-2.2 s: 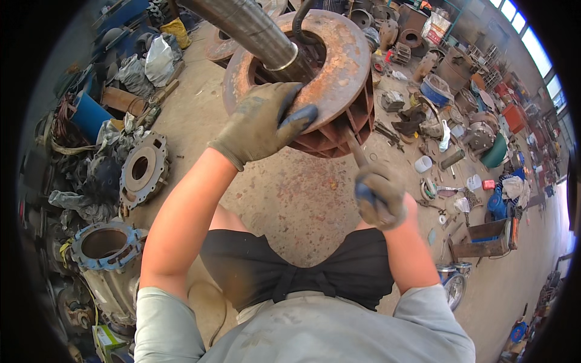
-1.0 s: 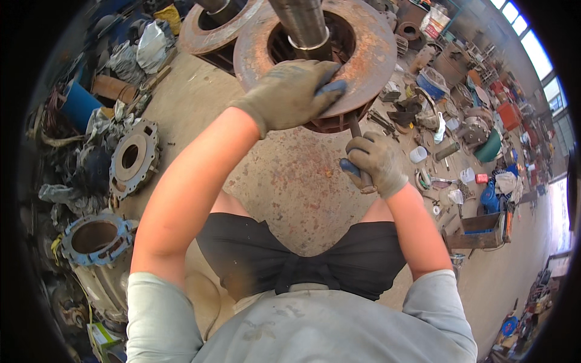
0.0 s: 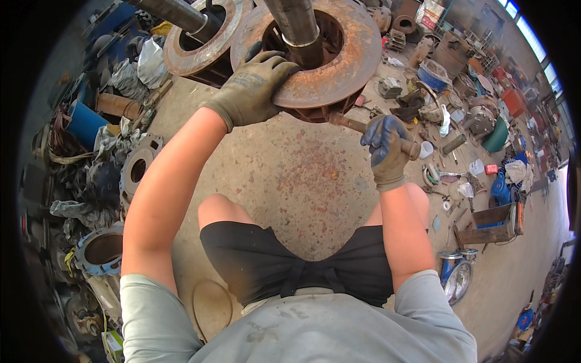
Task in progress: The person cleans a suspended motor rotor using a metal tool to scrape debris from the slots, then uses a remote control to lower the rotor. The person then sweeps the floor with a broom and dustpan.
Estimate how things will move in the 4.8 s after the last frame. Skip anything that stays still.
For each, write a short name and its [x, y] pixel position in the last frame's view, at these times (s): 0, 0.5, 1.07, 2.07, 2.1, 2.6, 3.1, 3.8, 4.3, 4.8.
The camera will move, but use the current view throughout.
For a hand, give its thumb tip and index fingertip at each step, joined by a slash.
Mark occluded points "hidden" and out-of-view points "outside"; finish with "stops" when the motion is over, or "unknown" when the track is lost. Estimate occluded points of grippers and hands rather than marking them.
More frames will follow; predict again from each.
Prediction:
rusty red rotor with steel shaft: [309, 56] [317, 61] [339, 69] [318, 67] [316, 66] [297, 63] [285, 61] [288, 59] [300, 60] [306, 62]
pointed steel chisel: [374, 132] [361, 152] [336, 132] [350, 129] [349, 128] [371, 133] [357, 122] [354, 105] [354, 109] [359, 113]
left hand: [284, 98]/[298, 64] [287, 94]/[303, 62] [294, 95]/[311, 60] [276, 93]/[291, 58] [274, 92]/[289, 59] [247, 90]/[262, 55] [234, 92]/[248, 59] [245, 88]/[246, 55] [259, 91]/[263, 56] [265, 95]/[268, 58]
right hand: [370, 129]/[363, 120] [382, 152]/[372, 153] [351, 142]/[343, 137] [359, 124]/[347, 124] [358, 124]/[346, 124] [387, 139]/[375, 139] [374, 123]/[362, 127] [370, 108]/[358, 106] [367, 109]/[358, 107] [370, 120]/[364, 116]

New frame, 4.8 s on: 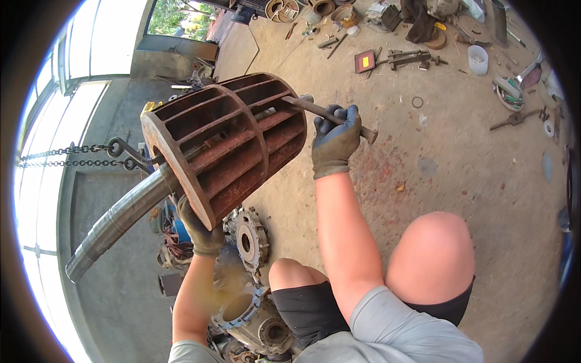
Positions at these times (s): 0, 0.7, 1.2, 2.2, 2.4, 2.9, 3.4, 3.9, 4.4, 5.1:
rusty red rotor with steel shaft: [226, 145] [225, 155] [228, 160] [222, 181] [222, 185] [217, 189] [221, 198] [227, 178] stops
pointed steel chisel: [330, 117] [301, 146] [325, 128] [305, 186] [299, 201] [315, 188] [339, 175] [343, 170] [305, 180] [325, 173]
left hand: [217, 210]/[190, 195] [208, 219]/[188, 203] [213, 224]/[192, 208] [187, 245]/[169, 217] [185, 240]/[172, 218] [192, 240]/[174, 212] [192, 229]/[177, 205] [192, 221]/[174, 197] [190, 225]/[174, 201] [190, 223]/[175, 202]
right hand: [353, 111]/[339, 116] [329, 131]/[315, 143] [340, 110]/[327, 125] [329, 159]/[313, 181] [308, 171]/[293, 194] [326, 162]/[315, 180] [347, 176]/[340, 159] [346, 171]/[337, 156] [318, 176]/[301, 166] [320, 171]/[314, 158]

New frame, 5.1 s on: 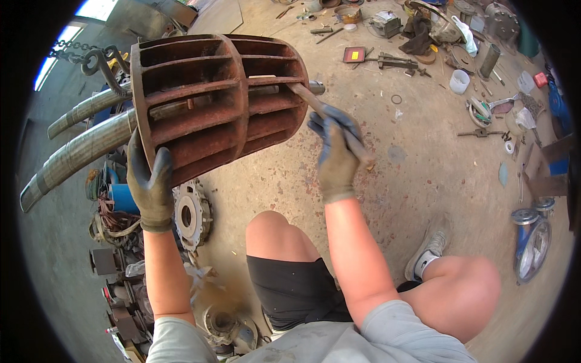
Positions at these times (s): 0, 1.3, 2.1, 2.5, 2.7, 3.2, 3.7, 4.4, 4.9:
rusty red rotor with steel shaft: [221, 103] [203, 123] [212, 112] [214, 110] [218, 111] [209, 119] [196, 127] [189, 131] [189, 135]
pointed steel chisel: [332, 123] [283, 148] [298, 123] [334, 117] [346, 119] [325, 127] [293, 162] [304, 146] [267, 145]
left hand: [159, 150]/[143, 123] [142, 187]/[127, 159] [150, 179]/[137, 146] [151, 178]/[136, 142] [152, 180]/[138, 143] [140, 191]/[131, 155] [122, 170]/[101, 145] [113, 139]/[112, 121] [109, 141]/[113, 125]
right hand: [328, 119]/[323, 106] [290, 143]/[280, 134] [296, 105]/[295, 91] [329, 105]/[330, 92] [330, 104]/[331, 92] [309, 117]/[309, 106] [319, 138]/[286, 149] [293, 131]/[286, 131] [261, 133]/[248, 131]

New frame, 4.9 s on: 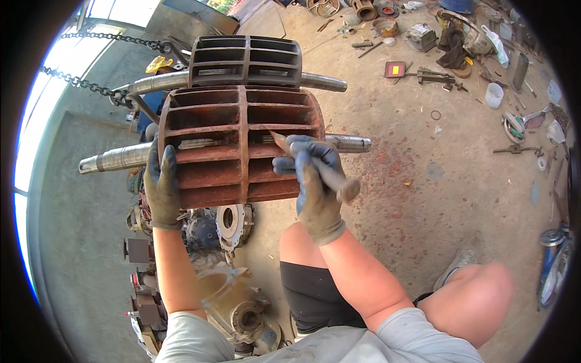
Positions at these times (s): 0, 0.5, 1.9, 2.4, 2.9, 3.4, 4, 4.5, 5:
rusty red rotor with steel shaft: [241, 147] [242, 146] [235, 143] [226, 147] [235, 148] [239, 145] [243, 144] [236, 148] [230, 149]
pointed steel chisel: [313, 163] [308, 158] [280, 141] [269, 163] [246, 194] [196, 172] [213, 158] [422, 137] [308, 161]
left hand: [164, 148]/[167, 132] [166, 150]/[169, 136] [178, 153]/[173, 136] [176, 160]/[170, 141] [158, 162]/[175, 148] [173, 165]/[169, 148] [168, 166]/[173, 151] [169, 165]/[176, 146] [169, 167]/[175, 146]
right hand: [308, 153]/[297, 149] [294, 161]/[286, 162] [251, 139]/[237, 142] [254, 159]/[238, 160] [249, 202]/[243, 193] [191, 149]/[194, 170] [220, 121]/[219, 163] [530, 170]/[448, 145] [335, 173]/[320, 181]

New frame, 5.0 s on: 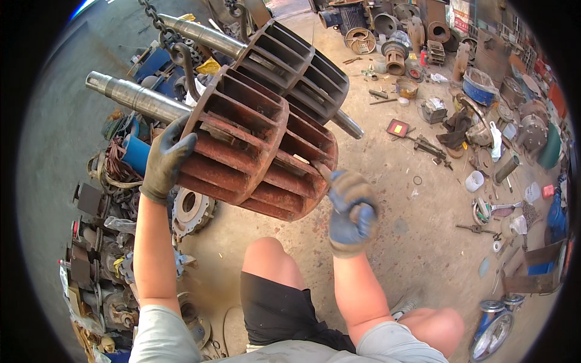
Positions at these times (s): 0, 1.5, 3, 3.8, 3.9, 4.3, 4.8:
rusty red rotor with steel shaft: [257, 145] [254, 144] [242, 144] [244, 145] [244, 144] [240, 145] [240, 140]
pointed steel chisel: [343, 191] [354, 191] [317, 163] [296, 197] [293, 196] [284, 185] [322, 154]
left hand: [192, 135]/[198, 115] [181, 136]/[193, 111] [180, 124]/[191, 109] [180, 124]/[193, 110] [180, 124]/[193, 110] [178, 121]/[190, 109] [193, 111]/[190, 104]
right hand: [367, 209]/[342, 209] [405, 180]/[369, 193] [353, 149]/[334, 170] [321, 198]/[296, 210] [320, 203]/[296, 213] [323, 195]/[297, 210] [408, 169]/[363, 184]

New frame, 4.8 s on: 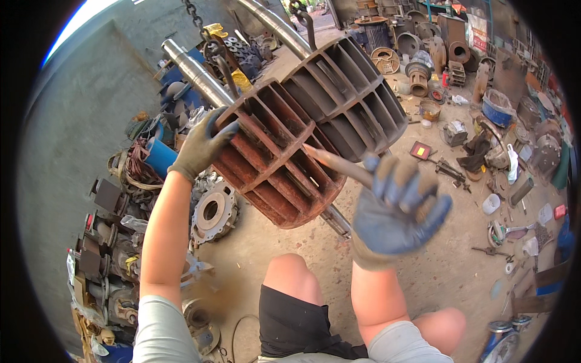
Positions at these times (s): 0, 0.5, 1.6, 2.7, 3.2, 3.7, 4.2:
rusty red rotor with steel shaft: [277, 156] [264, 154] [273, 154] [268, 160] stops
pointed steel chisel: [368, 178] [285, 158] [305, 156] [284, 138] [313, 192] [332, 186] [331, 198]
left hand: [233, 123]/[228, 115] [251, 115]/[240, 107] [253, 115]/[245, 105] [244, 117]/[240, 107] [231, 120]/[225, 110] [217, 125]/[217, 114] [218, 126]/[218, 114]
right hand: [441, 194]/[402, 206] [276, 161]/[286, 170] [347, 146]/[326, 175] [314, 110]/[304, 139] [343, 207]/[324, 210] [350, 192]/[330, 199] [356, 194]/[338, 203]

